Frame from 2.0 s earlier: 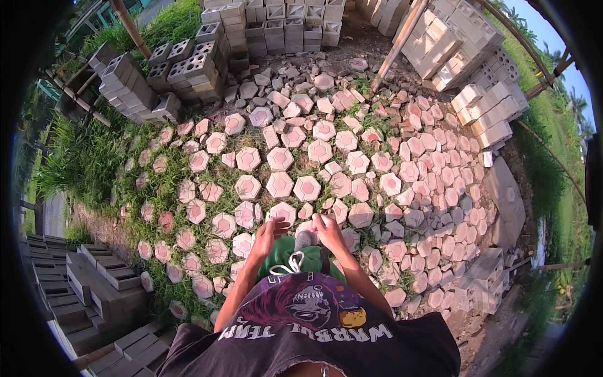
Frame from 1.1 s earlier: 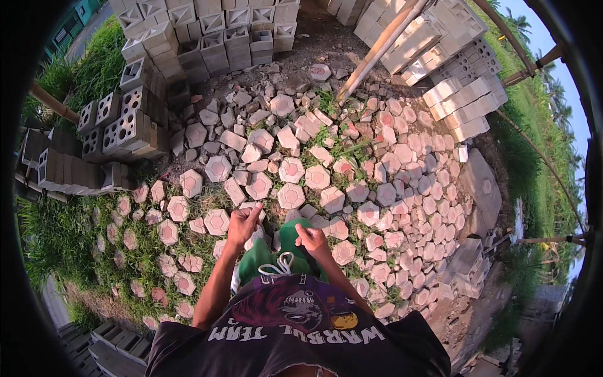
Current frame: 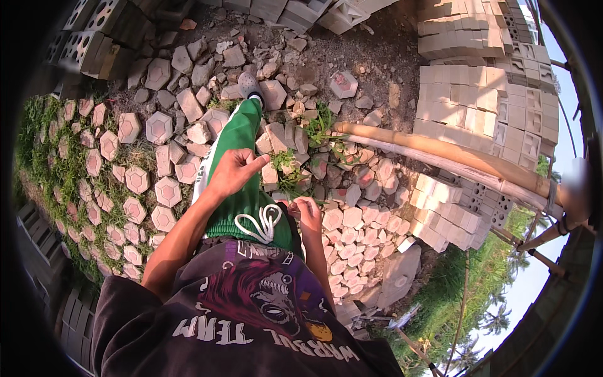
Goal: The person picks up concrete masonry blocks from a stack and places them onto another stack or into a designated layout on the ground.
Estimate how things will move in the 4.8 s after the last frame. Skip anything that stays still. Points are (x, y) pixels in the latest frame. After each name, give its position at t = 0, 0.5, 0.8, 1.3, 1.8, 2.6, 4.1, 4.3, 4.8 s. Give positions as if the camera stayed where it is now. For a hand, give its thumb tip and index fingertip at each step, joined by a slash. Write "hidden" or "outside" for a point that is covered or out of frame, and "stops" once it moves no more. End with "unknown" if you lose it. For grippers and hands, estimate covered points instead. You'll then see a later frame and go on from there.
gray square concrete ventilation block: (303, 9) (303, 9) (303, 9) (303, 9) (315, 9) (328, 22) (138, 220) (122, 238) (135, 298)
left hand: (266, 158)/(245, 172) (282, 58)/(283, 66) (289, 33)/(290, 40) (302, 17)/(298, 27) (302, 9)/(294, 13) (309, 41)/(316, 39) (186, 275)/(166, 263) (166, 286)/(152, 273) (159, 327)/(149, 320)
right hand: (301, 200)/(296, 201) (355, 99)/(350, 109) (369, 45)/(368, 55) (334, 13)/(336, 20) (325, 10)/(326, 13) (347, 28)/(341, 27) (96, 206)/(119, 206) (94, 235)/(114, 230) (115, 290)/(126, 289)

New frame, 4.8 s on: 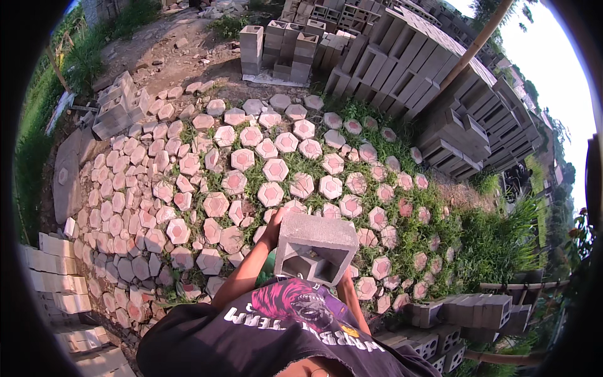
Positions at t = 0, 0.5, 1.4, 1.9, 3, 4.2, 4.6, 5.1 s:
gray square concrete ventilation block: (316, 248) (306, 167) (306, 68) (282, 47) (281, 16) (290, 20) stops
left hand: (287, 209)/(300, 216) (275, 130)/(286, 138) (279, 54)/(286, 60) (260, 31)/(271, 37) (266, 7)/(272, 11) (286, 18)/(285, 21) (288, 21)/(287, 24) (282, 17)/(285, 23)
right hand: (343, 249)/(328, 246) (331, 173)/(320, 172) (316, 73)/(311, 76) (297, 56)/(293, 61) (296, 24)/(290, 29) (296, 23)/(299, 28) (300, 26)/(304, 29) (301, 23)/(306, 26)

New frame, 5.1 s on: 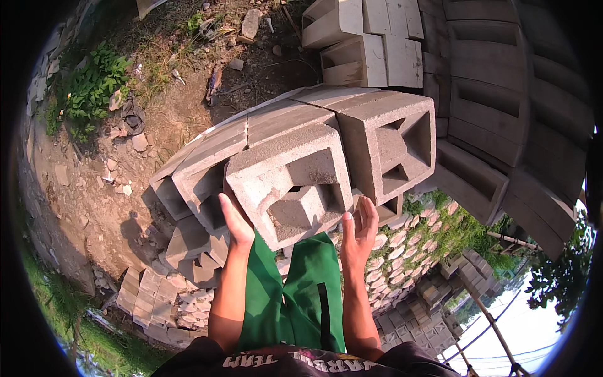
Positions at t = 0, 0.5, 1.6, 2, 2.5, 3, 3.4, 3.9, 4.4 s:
gray square concrete ventilation block: (290, 186) (292, 183) (311, 174) (308, 168) (308, 168) (308, 168) (308, 168) hidden hidden
left hand: (221, 195)/(236, 170) (228, 193)/(232, 166) (255, 167)/(250, 138) (253, 141)/(243, 137) (257, 213)/(245, 198) (355, 289)/(342, 295) (371, 249)/(358, 248) (433, 274)/(429, 272) (414, 306)/(413, 304)
right hand: (344, 214)/(364, 198) (318, 214)/(324, 200) (330, 195)/(329, 184) (281, 246)/(287, 231) (345, 285)/(344, 279) (360, 307)/(354, 305) (354, 314)/(346, 315) (349, 324)/(349, 322) (363, 324)/(362, 322)

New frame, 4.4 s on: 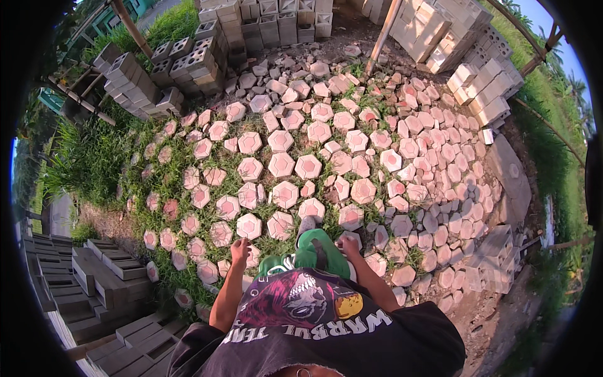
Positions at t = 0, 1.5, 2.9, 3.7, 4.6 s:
gray square concrete ventilation block: (306, 31) (306, 31) (306, 31) (305, 33) (328, 24)
left hand: (246, 238)/(248, 242) (284, 101)/(281, 105) (296, 40)/(298, 43) (307, 35)/(304, 41) (313, 22)/(314, 26)
right hand: (340, 237)/(339, 238) (367, 89)/(367, 93) (324, 21)/(325, 24) (311, 35)/(313, 36) (330, 22)/(329, 25)

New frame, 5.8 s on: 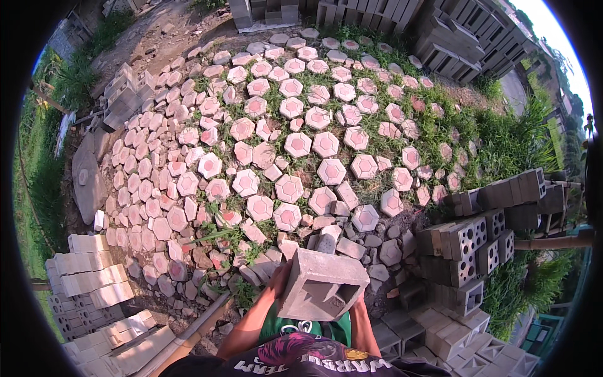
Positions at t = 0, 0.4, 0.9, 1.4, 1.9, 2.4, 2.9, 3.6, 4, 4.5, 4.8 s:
gray square concrete ventilation block: (322, 286) (344, 231) (325, 126) (318, 63) (316, 16) outside outside outside outside outside outside
left hand: (290, 261)/(299, 266) (292, 208)/(310, 215) (288, 116)/(299, 130) (285, 70)/(295, 78) (282, 37)/(290, 42) (289, 9)/(297, 16) unknown
right hand: (365, 272)/(347, 265) (384, 214)/(361, 211) (362, 137)/(346, 137) (354, 80)/(338, 85) (340, 30)/(327, 36) (338, 9)/(328, 13) outside outside outside outside outside

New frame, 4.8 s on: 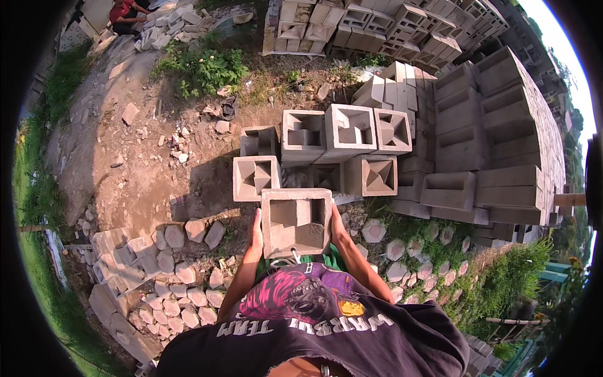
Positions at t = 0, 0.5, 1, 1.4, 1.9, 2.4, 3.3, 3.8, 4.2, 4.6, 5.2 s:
gray square concrete ventilation block: (296, 222) (289, 161) (292, 128) (293, 120) (292, 125) (300, 130) (302, 126) (304, 124) (304, 124) (304, 124) hidden
left hand: (261, 208)/(274, 209) (270, 164)/(262, 167) (274, 134)/(270, 138) (263, 125)/(267, 132) (262, 112)/(273, 119) (272, 115)/(281, 122) (277, 127)/(285, 133) (271, 230)/(276, 232) (322, 266)/(305, 267) (391, 319)/(382, 322) (407, 349)/(400, 345)
right hand: (334, 200)/(317, 199) (306, 154)/(311, 147) (310, 135)/(316, 127) (309, 130)/(317, 131) (307, 149)/(304, 154) (315, 156)/(313, 155) (306, 149)/(305, 155) (282, 235)/(276, 237) (324, 282)/(312, 282) (367, 320)/(362, 317) (391, 346)/(389, 346)

